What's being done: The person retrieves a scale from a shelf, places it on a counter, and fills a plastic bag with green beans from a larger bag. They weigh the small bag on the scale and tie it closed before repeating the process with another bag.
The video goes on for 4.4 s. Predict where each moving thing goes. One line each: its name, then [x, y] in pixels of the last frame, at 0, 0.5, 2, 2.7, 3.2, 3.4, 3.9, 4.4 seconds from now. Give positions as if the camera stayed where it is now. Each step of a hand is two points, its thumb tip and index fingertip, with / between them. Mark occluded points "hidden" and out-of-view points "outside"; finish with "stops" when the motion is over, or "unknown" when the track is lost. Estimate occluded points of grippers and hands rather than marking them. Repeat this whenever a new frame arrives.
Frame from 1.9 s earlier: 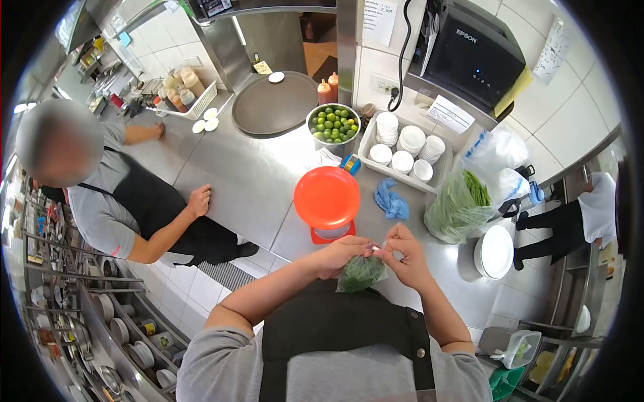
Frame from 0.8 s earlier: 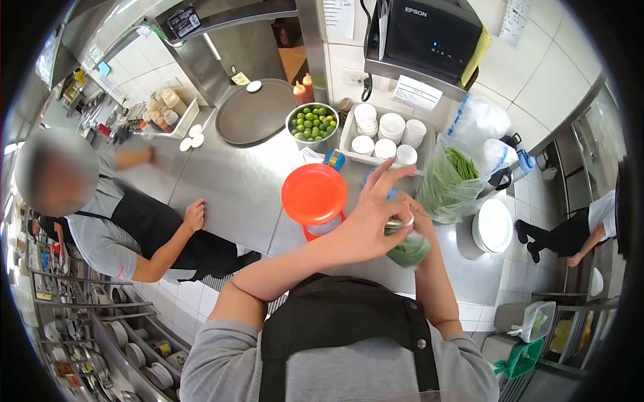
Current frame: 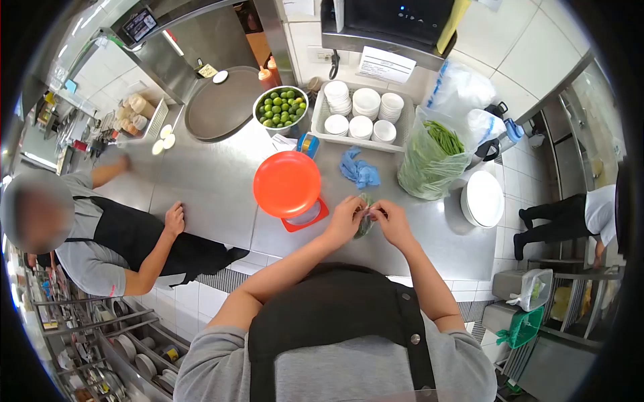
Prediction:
small plastic bag of green beans: [363, 218] [363, 221] [361, 214] [357, 213] [356, 228] [357, 232] [345, 174] [332, 168]
left hand: [363, 212]/[364, 207] [361, 217]/[364, 213] [364, 220]/[365, 209] [352, 215]/[350, 214] [353, 211]/[352, 210] [353, 216]/[352, 213] [330, 228]/[328, 227] [327, 232]/[324, 230]
right hand: [372, 212]/[373, 213] [366, 205]/[368, 203] [370, 212]/[374, 205] [354, 222]/[356, 211] [361, 221]/[366, 220] [362, 224]/[364, 219] [353, 170]/[356, 161] [360, 189]/[357, 179]

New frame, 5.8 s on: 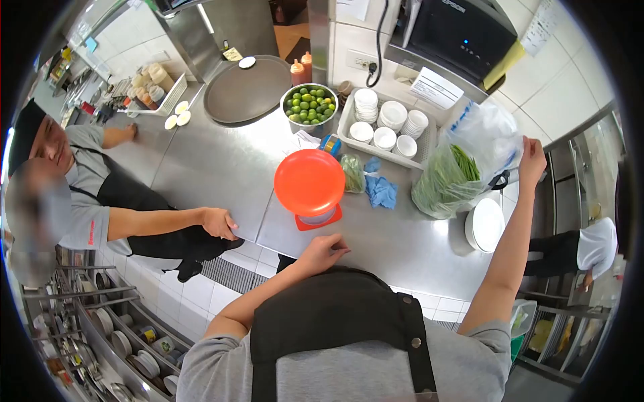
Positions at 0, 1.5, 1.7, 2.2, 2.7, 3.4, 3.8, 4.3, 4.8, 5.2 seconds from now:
clear plastic bag with blue print: [493, 139] [247, 130] [305, 167] [307, 187] [296, 172] [279, 168] [245, 132] [295, 175] [302, 171] [304, 170]
left hand: [347, 251]/[344, 247] [229, 158]/[223, 143] [273, 168]/[273, 157] [284, 188]/[285, 177] [270, 175]/[260, 158] [263, 179]/[236, 157] [244, 176]/[246, 175] [300, 201]/[295, 170] [304, 202]/[298, 170] [306, 199]/[300, 168]
right hand: [528, 137]/[528, 142] [484, 151]/[483, 145] [459, 158]/[460, 149] [452, 151]/[449, 146] [446, 155]/[447, 150] [444, 181]/[457, 162] [446, 181]/[458, 155] [451, 178]/[460, 161] [451, 178]/[463, 160] [460, 169]/[465, 159]

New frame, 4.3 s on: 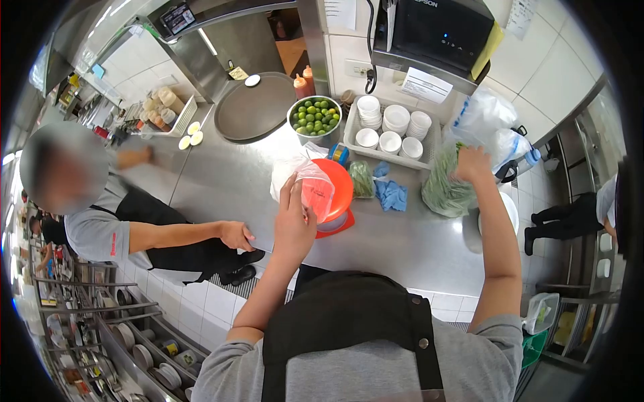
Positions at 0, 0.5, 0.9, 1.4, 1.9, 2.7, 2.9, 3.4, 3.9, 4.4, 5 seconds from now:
clear plastic bag with blue print: [302, 183] [307, 179] [310, 178] [316, 180] [316, 183] [316, 178] [315, 180] [312, 179] [347, 142] [368, 158] [380, 179]
handful of green beans: hidden hidden hidden [466, 154] [455, 156] [474, 158] [476, 155] [503, 144] [456, 170] [364, 230] [363, 243]
left hand: [309, 207]/[301, 179] [312, 208]/[304, 178] [314, 205]/[305, 176] [314, 207]/[307, 176] [315, 209]/[309, 179] [313, 206]/[307, 177] [312, 206]/[304, 177] [313, 203]/[305, 173] [361, 174]/[330, 135] [341, 201]/[362, 163] [365, 236]/[369, 189]
right hand: [456, 174]/[464, 156] [457, 174]/[467, 155] [465, 164]/[469, 154] [468, 166]/[471, 156] [460, 169]/[462, 164] [475, 171]/[475, 163] [478, 167]/[478, 158] [498, 142]/[497, 138] [448, 173]/[442, 160] [355, 234]/[350, 225] [349, 252]/[348, 240]

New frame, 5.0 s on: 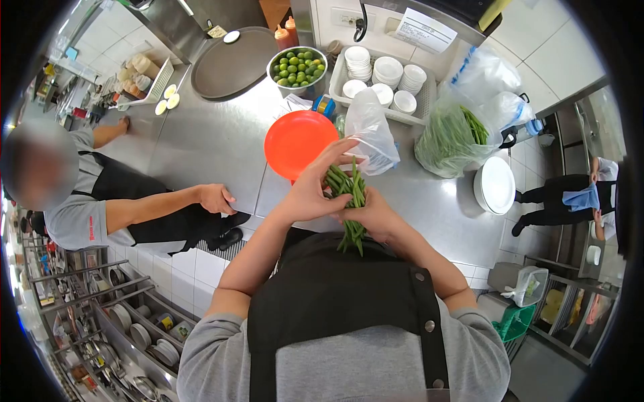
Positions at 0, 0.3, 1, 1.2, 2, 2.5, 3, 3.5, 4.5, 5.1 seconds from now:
clear plastic bag with blue print: [370, 131] [358, 128] [352, 127] [347, 126] [307, 123] [278, 123] [362, 96] [389, 121] [405, 169] [412, 165]
handful of green beans: [350, 204] [355, 202] [362, 201] [362, 202] [339, 203] [358, 186] [381, 183] [370, 195] [357, 215] [464, 163]
left hand: [353, 196]/[358, 141] [339, 188]/[340, 137] [344, 182]/[336, 130] [342, 175]/[326, 125] [301, 156]/[272, 119] [273, 154]/[254, 120] [363, 106]/[387, 102] [323, 123]/[369, 127] [371, 164]/[385, 161] [399, 158]/[410, 143]
right hand: [335, 213]/[333, 200] [339, 211]/[341, 202] [346, 207]/[346, 197] [346, 210]/[348, 200] [352, 202]/[347, 194] [366, 194]/[364, 184] [369, 182]/[365, 174] [359, 203]/[354, 187] [344, 217]/[340, 207] [464, 151]/[465, 141]

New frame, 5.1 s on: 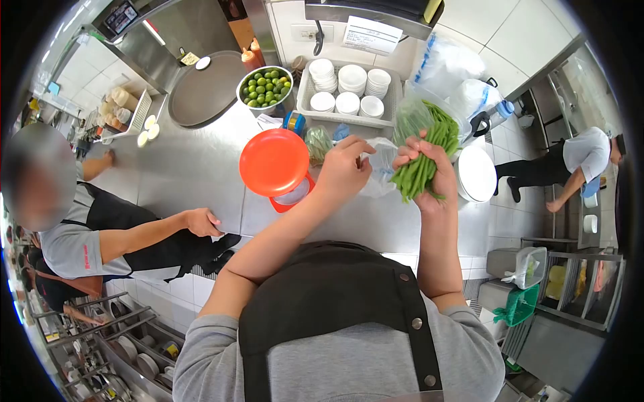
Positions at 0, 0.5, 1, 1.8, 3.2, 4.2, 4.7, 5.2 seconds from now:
clear plastic bag with blue print: [378, 167] [331, 172] [360, 156] [373, 169] [359, 183] [361, 207] [356, 178] [302, 153]
handful of green beans: [425, 156] [404, 152] [394, 151] [377, 158] [359, 182] [354, 187] [350, 190] [316, 166]
left hand: [365, 162]/[373, 146] [368, 188]/[372, 152] [370, 181]/[377, 147] [364, 178]/[368, 146] [392, 195]/[393, 190] [367, 181]/[362, 177] [340, 155]/[336, 153] [252, 120]/[251, 121]
right hand: [422, 144]/[424, 134] [393, 140]/[401, 136] [382, 138]/[391, 138] [362, 163]/[363, 155] [347, 202]/[340, 187] [343, 204]/[336, 192] [370, 203]/[370, 199] [376, 156]/[378, 139]

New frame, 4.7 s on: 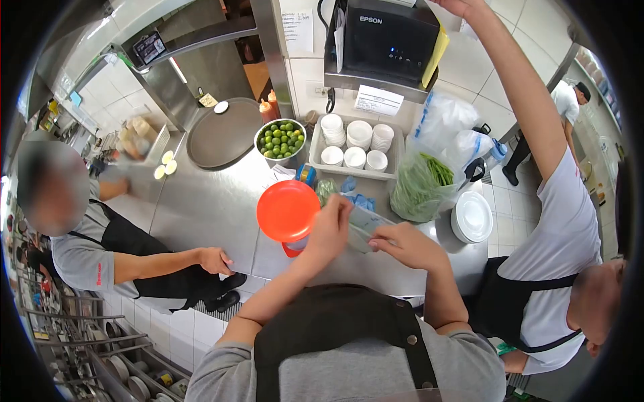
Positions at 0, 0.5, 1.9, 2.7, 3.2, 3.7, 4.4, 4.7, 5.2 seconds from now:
clear plastic bag with blue print: [362, 227] [320, 206] [276, 221] [280, 225] [286, 224] [294, 226] stops
handful of green beans: [357, 237] [331, 216] [298, 208] [296, 209] [283, 207] stops
left hand: [349, 208]/[345, 206] [281, 177]/[280, 177] [241, 222]/[229, 214] [254, 226]/[256, 217] [274, 255]/[276, 233] [235, 223]/[236, 212] [218, 220]/[217, 217] [229, 219]/[229, 215] [243, 216]/[242, 215]
right hand: [375, 248]/[374, 245] [380, 209]/[382, 197] [300, 294]/[247, 260] [305, 256]/[304, 241] [309, 230]/[305, 210] [399, 172]/[401, 163] [438, 164]/[442, 162] [428, 157]/[430, 154] [434, 162]/[435, 161]

